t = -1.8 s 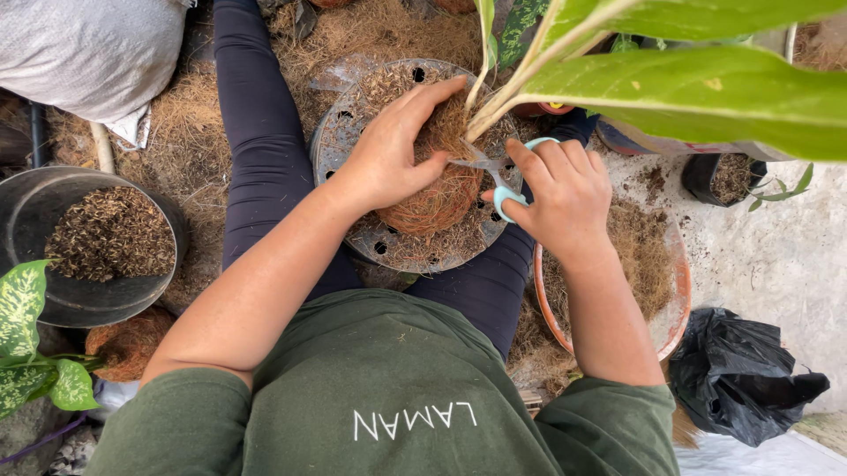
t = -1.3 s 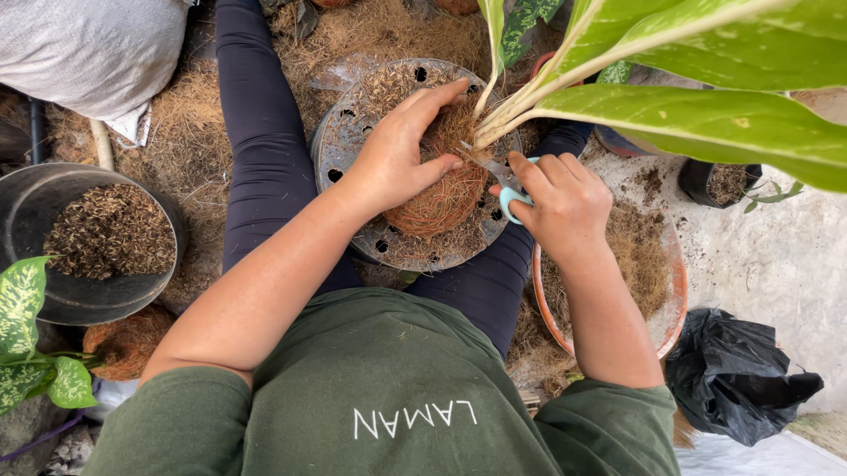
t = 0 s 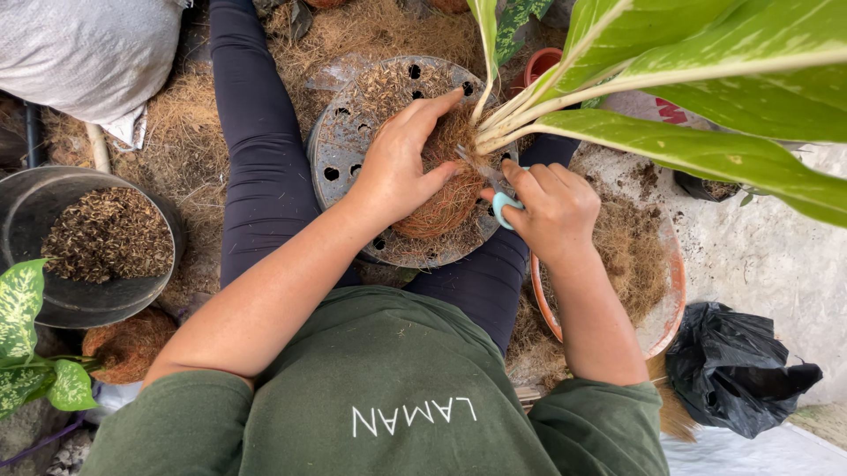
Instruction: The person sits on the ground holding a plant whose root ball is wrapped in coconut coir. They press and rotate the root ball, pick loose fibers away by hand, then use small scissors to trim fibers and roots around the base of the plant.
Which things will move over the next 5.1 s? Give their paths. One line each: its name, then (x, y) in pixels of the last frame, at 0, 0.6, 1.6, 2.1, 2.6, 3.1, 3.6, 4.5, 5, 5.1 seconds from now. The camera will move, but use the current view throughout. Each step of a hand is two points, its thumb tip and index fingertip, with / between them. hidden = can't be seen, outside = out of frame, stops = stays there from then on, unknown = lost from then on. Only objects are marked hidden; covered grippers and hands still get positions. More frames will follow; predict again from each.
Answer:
leafy plant with coir-wrapped root ball: (439, 182) (445, 180) (451, 189) (452, 191) (451, 192) (449, 190) (453, 195) (457, 198) stops
small scissors with light blue handles: (496, 188) (512, 248) (501, 236) (497, 230) (493, 226) (495, 220) (492, 223) (492, 233) (489, 244) (487, 242)
left hand: (458, 169)/(457, 88) (453, 187)/(444, 113) (470, 210)/(467, 147) (470, 212)/(467, 148) (466, 213)/(466, 150) (467, 212)/(464, 150) (472, 215)/(472, 155) (474, 218)/(474, 162) (474, 222)/(477, 171) (476, 223)/(477, 172)
right hand: (486, 191)/(509, 167) (489, 264)/(520, 220) (484, 263)/(524, 228) (480, 254)/(520, 224) (476, 243)/(514, 209) (478, 235)/(512, 212) (470, 240)/(510, 213) (461, 255)/(510, 227) (459, 266)/(508, 237) (459, 262)/(507, 237)

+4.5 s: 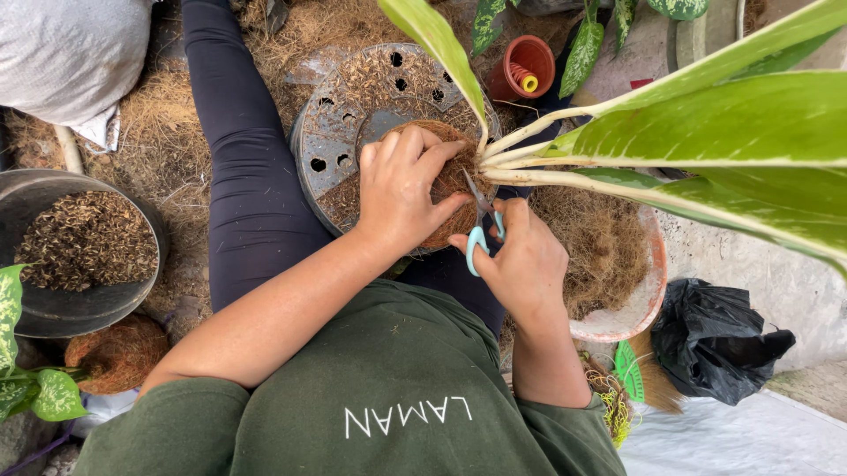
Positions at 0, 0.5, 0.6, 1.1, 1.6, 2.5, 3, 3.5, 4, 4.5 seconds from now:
leafy plant with coir-wrapped root ball: (446, 182) (450, 184) (450, 185) (449, 184) (444, 172) (426, 181) (418, 183) (429, 131) (428, 134) (428, 176)
small scissors with light blue handles: (482, 216) (479, 226) (478, 225) (478, 224) (483, 223) (494, 235) (478, 225) (502, 108) (507, 143) (494, 157)
left hand: (464, 202)/(462, 145) (464, 205)/(465, 154) (466, 206)/(465, 155) (465, 215)/(467, 163) (470, 218)/(469, 168) (441, 196)/(430, 138) (406, 125)/(423, 113) (446, 175)/(402, 110) (419, 151)/(384, 93) (446, 142)/(458, 130)
right hand: (452, 240)/(499, 209) (451, 250)/(498, 219) (451, 246)/(497, 219) (449, 245)/(499, 215) (459, 240)/(497, 225) (463, 242)/(499, 200) (460, 221)/(473, 201) (488, 99)/(479, 82) (493, 135)/(508, 110) (466, 199)/(484, 164)

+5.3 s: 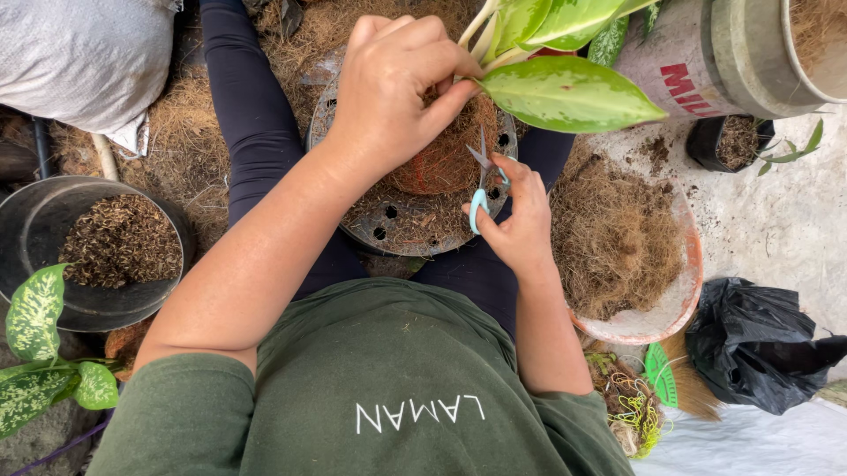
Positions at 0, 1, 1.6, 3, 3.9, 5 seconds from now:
leafy plant with coir-wrapped root ball: (443, 152) (437, 159) (432, 158) (426, 160) (434, 156) (426, 163)
small scissors with light blue handles: (483, 178) (494, 149) (482, 146) (463, 158) (514, 203) (472, 180)
left hand: (465, 87)/(466, 78) (479, 75)/(476, 63) (481, 78)/(474, 70) (499, 64)/(497, 56) (490, 77)/(492, 63) (464, 103)/(469, 88)
right hand: (466, 206)/(496, 158) (490, 172)/(502, 127) (481, 170)/(487, 119) (444, 175)/(490, 142) (518, 217)/(486, 195) (462, 207)/(484, 169)

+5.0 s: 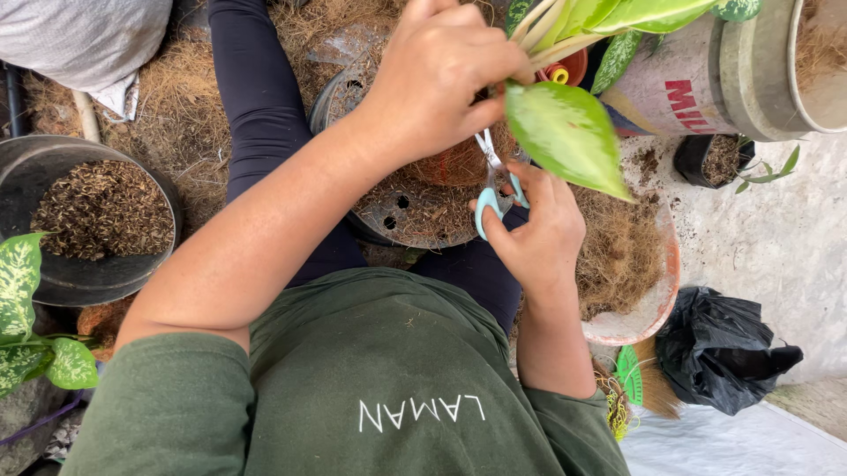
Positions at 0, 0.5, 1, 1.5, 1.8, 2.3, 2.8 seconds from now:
small scissors with light blue handles: (495, 177) (500, 160) (494, 160) (492, 151) (495, 148) (494, 194) (505, 152)
left hand: (502, 99)/(511, 84) (552, 84)/(548, 66) (555, 81)/(549, 63) stops
right hand: (481, 203)/(509, 167) (490, 182)/(518, 152) (485, 175)/(510, 152) (488, 159)/(511, 135) (490, 158)/(508, 134) (475, 226)/(510, 186) (493, 169)/(525, 128)

